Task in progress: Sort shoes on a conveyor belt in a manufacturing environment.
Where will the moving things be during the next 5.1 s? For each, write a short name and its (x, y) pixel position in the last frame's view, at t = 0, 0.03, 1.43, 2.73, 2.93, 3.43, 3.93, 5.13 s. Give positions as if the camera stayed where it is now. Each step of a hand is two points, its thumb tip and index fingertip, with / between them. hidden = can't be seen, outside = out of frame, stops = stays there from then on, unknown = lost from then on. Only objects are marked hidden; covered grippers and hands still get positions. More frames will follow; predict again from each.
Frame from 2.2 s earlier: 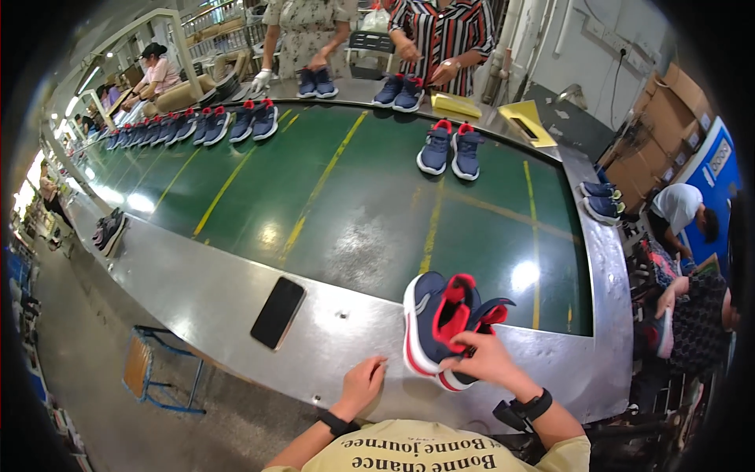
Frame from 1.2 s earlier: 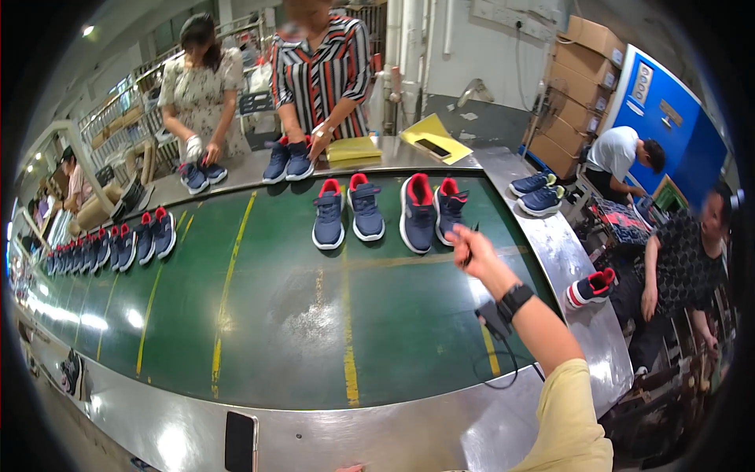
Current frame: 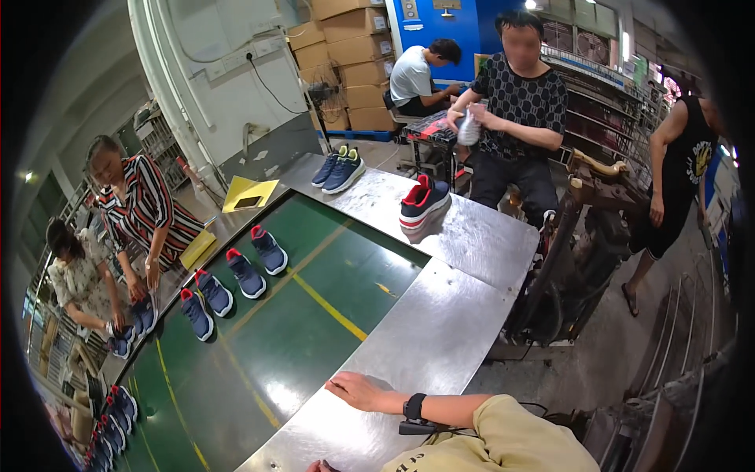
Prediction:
pair of navy sneakers with red lining: (425, 203) (425, 203) (425, 203) (425, 203) (425, 203) (425, 203) (425, 203) (368, 267)
small black thread snips: hidden hidden (413, 294) (474, 262) (465, 280) (445, 296) hidden hidden
left hand: (322, 465)/(319, 462) (322, 465)/(319, 462) (330, 465)/(325, 462) (329, 465)/(329, 461) (330, 465)/(330, 461) (326, 468)/(324, 465) (327, 471)/(325, 468) (334, 469)/(334, 465)
right hand: (328, 388)/(330, 387) (330, 390)/(334, 388) (408, 299)/(398, 290) (460, 262)/(459, 249) (451, 281)/(451, 268) (429, 300)/(426, 288) (502, 253)/(499, 242) (380, 285)/(380, 265)

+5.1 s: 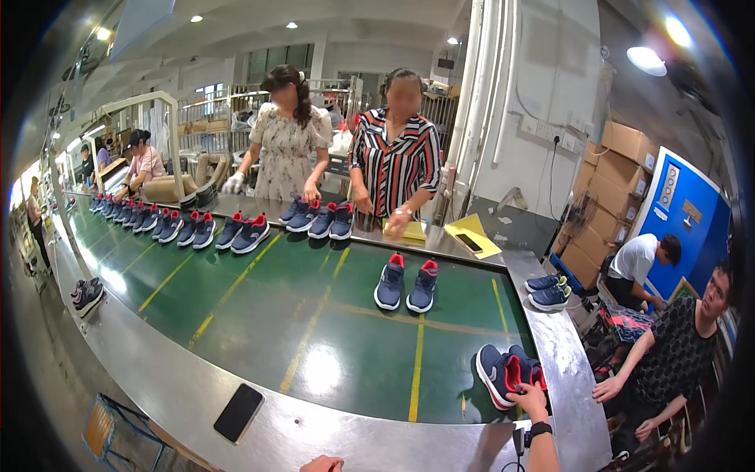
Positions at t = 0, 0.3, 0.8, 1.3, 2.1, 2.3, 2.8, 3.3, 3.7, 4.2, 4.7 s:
pair of navy sneakers with red lining: (510, 376) (508, 373) (458, 395) (397, 440) (394, 447) (400, 445) (397, 445) (398, 442) (397, 446) (406, 441) (394, 439)
small black thread snips: hidden hidden hidden outside outside outside outside outside outside (433, 469) hidden
left hand: (337, 465)/(339, 463) (338, 465)/(339, 463) (360, 453)/(359, 445) (390, 446)/(379, 425) (390, 409)/(386, 411) (420, 417)/(415, 404) (449, 443)/(445, 437) (427, 445)/(435, 426) (434, 417)/(429, 416) (361, 389)/(359, 388) (347, 434)/(349, 434)
right hand: (509, 397)/(520, 384) (507, 399)/(518, 389) (461, 418)/(477, 408) outside outside outside outside outside/(431, 471) outside outside/(431, 462) outside/(389, 468)

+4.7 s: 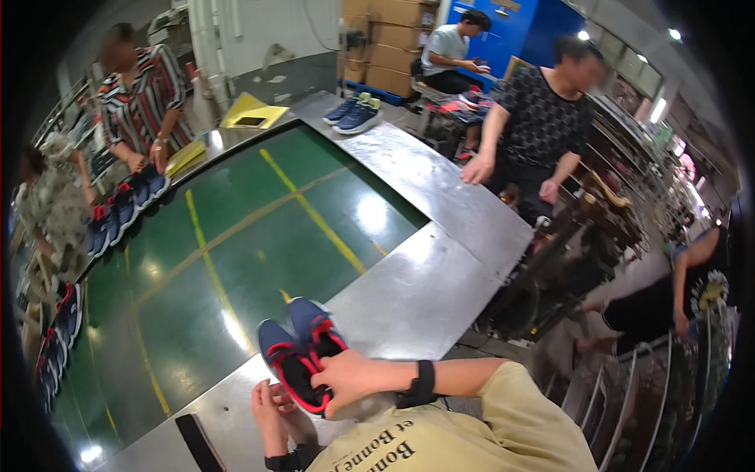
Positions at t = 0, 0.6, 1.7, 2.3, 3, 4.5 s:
pair of navy sneakers with red lining: (303, 354) (252, 222) (145, 182) stops
small black thread snips: hidden hidden (324, 345) (326, 364) (331, 376) hidden
left hand: (267, 382)/(270, 380) (308, 412)/(304, 408) (300, 395)/(296, 390) (301, 396)/(298, 391) (301, 406)/(298, 402) (292, 412)/(291, 416)
right hand: (332, 415)/(322, 385) (270, 192)/(277, 194) (315, 347)/(318, 351) (323, 367)/(323, 368) (318, 383)/(318, 380) (332, 381)/(333, 376)

